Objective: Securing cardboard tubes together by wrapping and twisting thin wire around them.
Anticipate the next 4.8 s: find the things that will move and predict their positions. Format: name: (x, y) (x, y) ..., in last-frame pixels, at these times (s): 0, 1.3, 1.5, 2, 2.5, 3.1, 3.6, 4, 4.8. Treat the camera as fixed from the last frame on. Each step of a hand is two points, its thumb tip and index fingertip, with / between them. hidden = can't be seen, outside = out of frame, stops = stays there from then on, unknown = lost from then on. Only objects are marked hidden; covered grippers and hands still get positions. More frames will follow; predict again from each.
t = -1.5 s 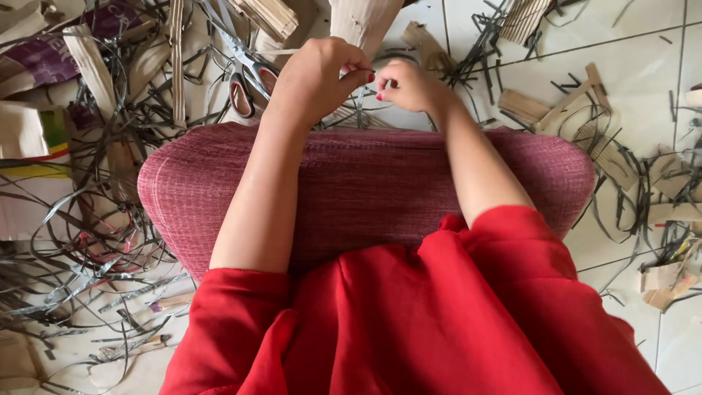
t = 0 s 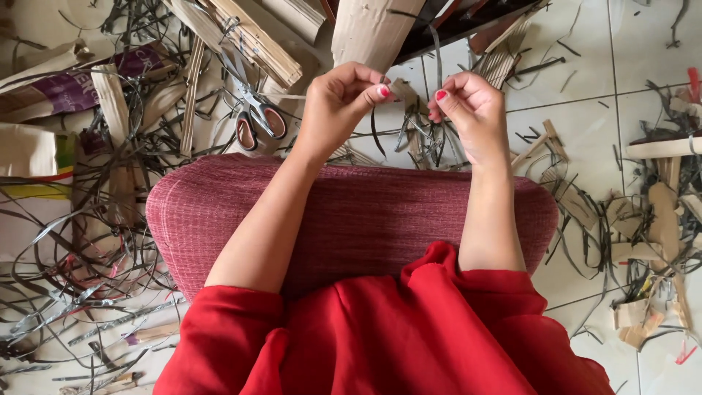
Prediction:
thin dark grey tie strip: (435, 49) (496, 24) (494, 30) (487, 34) (471, 27) (476, 4) (451, 16) (443, 10) (433, 28)
left hand: (390, 93)/(389, 85) (347, 31)/(324, 7) (342, 30)/(324, 9) (337, 28)/(324, 11) (330, 24)/(321, 8) (314, 19)/(307, 4) (313, 21)/(302, 1) outside outside
right hand: (437, 97)/(438, 94) (514, 67)/(519, 64) (511, 70)/(515, 67) (509, 74)/(515, 71) (486, 50)/(489, 48) (487, 18)/(483, 13) (456, 25)/(463, 15) (439, 14)/(447, 10) (432, 37)/(442, 22)

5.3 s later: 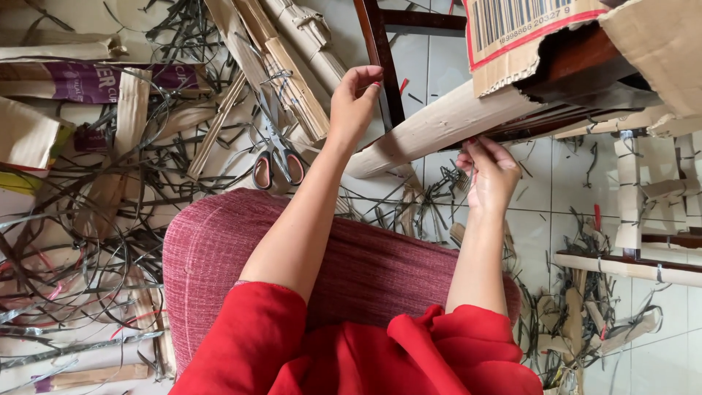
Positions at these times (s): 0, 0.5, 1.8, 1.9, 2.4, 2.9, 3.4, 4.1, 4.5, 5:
thin dark grey tie strip: (469, 176) (414, 97) (424, 80) (420, 80) (444, 120) (458, 108) (507, 143) (501, 144) (513, 139) (491, 143)
left hand: (376, 85)/(381, 71) (390, 79)/(401, 72) (398, 54)/(399, 33) (391, 52)/(395, 32) (421, 98)/(440, 84) (473, 134)/(489, 146) (503, 141)/(509, 116) (484, 134)/(525, 116) (479, 144)/(528, 112) (482, 143)/(509, 114)
right hand: (468, 143)/(475, 136) (487, 134)/(489, 134) (473, 136)/(479, 137) (474, 138)/(480, 139) (470, 141)/(487, 137) (475, 128)/(506, 127) (493, 155)/(499, 151) (504, 151)/(490, 150) (512, 141)/(521, 144) (495, 145)/(493, 143)

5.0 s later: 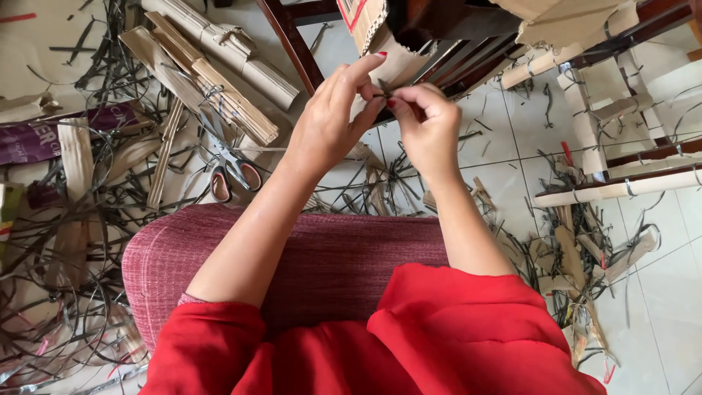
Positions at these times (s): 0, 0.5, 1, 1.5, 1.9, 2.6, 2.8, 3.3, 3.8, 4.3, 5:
thin dark grey tie strip: (385, 94) (384, 95) (379, 98) (376, 93) (375, 87) (371, 89) (374, 86) (383, 100) (381, 77) (380, 87) (369, 88)
left hand: (376, 96)/(379, 60) (374, 98)/(375, 56) (372, 96)/(378, 64) (370, 145)/(370, 153) (344, 129)/(345, 113) (354, 88)/(343, 98) (349, 89)/(336, 95) (372, 84)/(375, 93) (367, 58)/(369, 73) (376, 82)/(372, 89) (368, 83)/(366, 74)
right hand: (393, 96)/(391, 95) (393, 94)/(396, 93) (387, 105)/(379, 102) (394, 106)/(392, 107) (393, 103)/(393, 100) (404, 91)/(398, 93) (411, 87)/(409, 84) (393, 104)/(387, 112) (397, 95)/(394, 108) (388, 100)/(381, 103) (374, 104)/(374, 98)

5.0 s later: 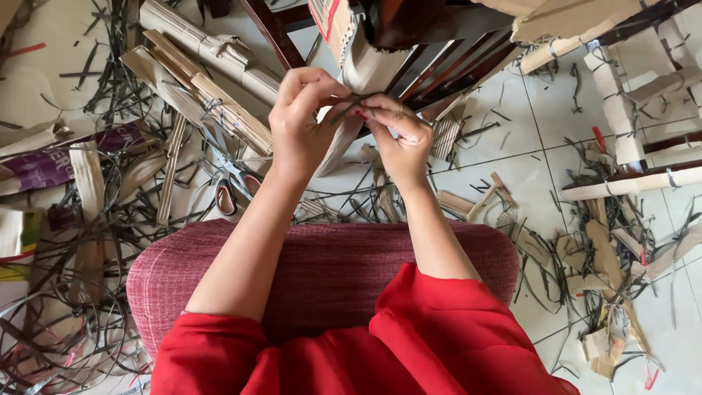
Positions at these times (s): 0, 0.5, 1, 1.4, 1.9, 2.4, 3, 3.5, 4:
thin dark grey tie strip: (354, 101) (370, 106) (360, 91) (367, 96) (359, 89) (360, 103) (360, 103) (353, 98) (367, 127)
left hand: (351, 96)/(346, 88) (360, 100)/(362, 94) (358, 101)/(348, 107) (363, 103)/(359, 102) (361, 110)/(360, 101) (357, 121)/(357, 116) (357, 119)/(359, 117) (341, 110)/(346, 109) (357, 126)/(357, 125)
right hand: (364, 115)/(363, 110) (381, 109)/(380, 110) (369, 124)/(364, 118) (377, 113)/(366, 113) (373, 100)/(369, 96) (376, 110)/(367, 114) (366, 119)/(369, 111) (387, 96)/(399, 100) (369, 133)/(373, 139)

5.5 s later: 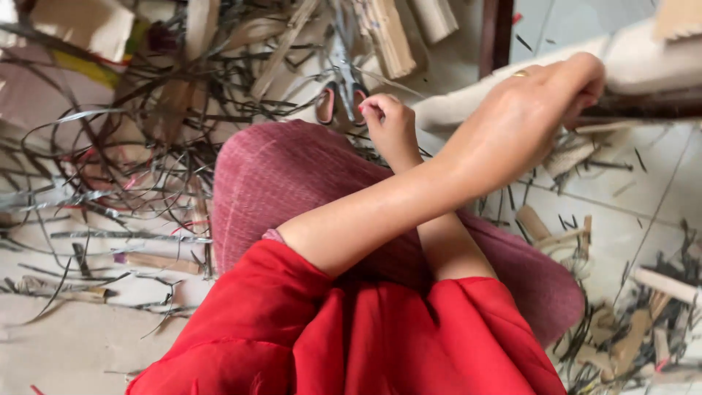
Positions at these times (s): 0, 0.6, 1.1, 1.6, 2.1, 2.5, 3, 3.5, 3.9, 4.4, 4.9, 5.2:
metal scissors with dark handles: (343, 79) (367, 91) (540, 209) (584, 168) (557, 174) (486, 205) (434, 172) (435, 187) stops
thin dark grey tie strip: (605, 60) (604, 68) (577, 72) (590, 81) (594, 85) stops
thin dark grey tie strip: hidden hidden hidden hidden hidden hidden hidden hidden hidden (453, 159) (483, 168) (503, 169)
left hand: (572, 105)/(580, 103) (568, 97)/(568, 93) (560, 82)/(563, 86) (573, 106)/(569, 112) (544, 120)/(545, 130) (465, 95)/(467, 104) (404, 74)/(414, 80) (428, 156)/(430, 152) (408, 117)/(414, 112) (445, 200)/(435, 187) (424, 208)/(442, 199) (443, 192)/(445, 192)
right hand: (366, 108)/(365, 109) (378, 127)/(396, 114) (555, 260)/(499, 217) (616, 233)/(546, 196) (592, 220)/(543, 206) (481, 214)/(489, 218) (455, 193)/(460, 173) (453, 207)/(452, 195) (453, 191)/(451, 196) (527, 176)/(519, 168) (504, 174)/(502, 159) (516, 163)/(516, 164)

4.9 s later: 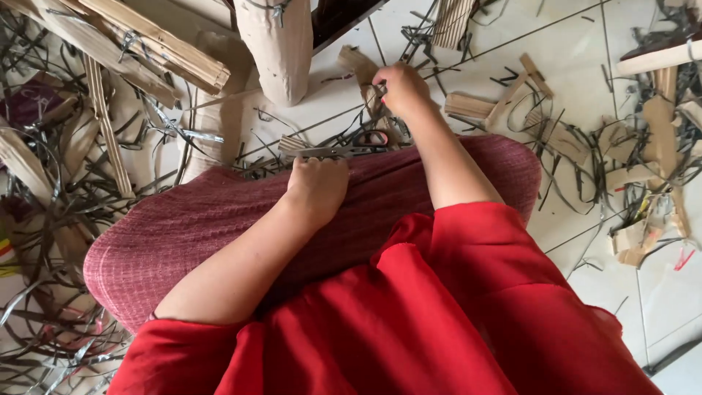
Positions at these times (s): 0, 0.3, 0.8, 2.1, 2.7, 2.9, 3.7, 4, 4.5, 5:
thin dark grey tie strip: (353, 112) (361, 104) (389, 125) (308, 142) (291, 162) (295, 157) (238, 130) (270, 129) (239, 106) (281, 146)
left hand: (326, 188)/(342, 166) (324, 167)/(331, 162) (350, 154)/(355, 126) (331, 182)/(334, 169) (328, 162)/(323, 156) (298, 159)/(277, 138) (280, 133)/(284, 115) (269, 115)/(264, 96) (121, 98)/(92, 87) (361, 148)/(355, 122)
right hand: (391, 93)/(379, 81) (386, 79)/(387, 79) (411, 104)/(403, 101) (342, 129)/(338, 118) (333, 142)/(331, 139) (317, 151)/(314, 149) (296, 162)/(284, 135) (311, 137)/(303, 137) (358, 101)/(356, 99) (344, 118)/(341, 114)

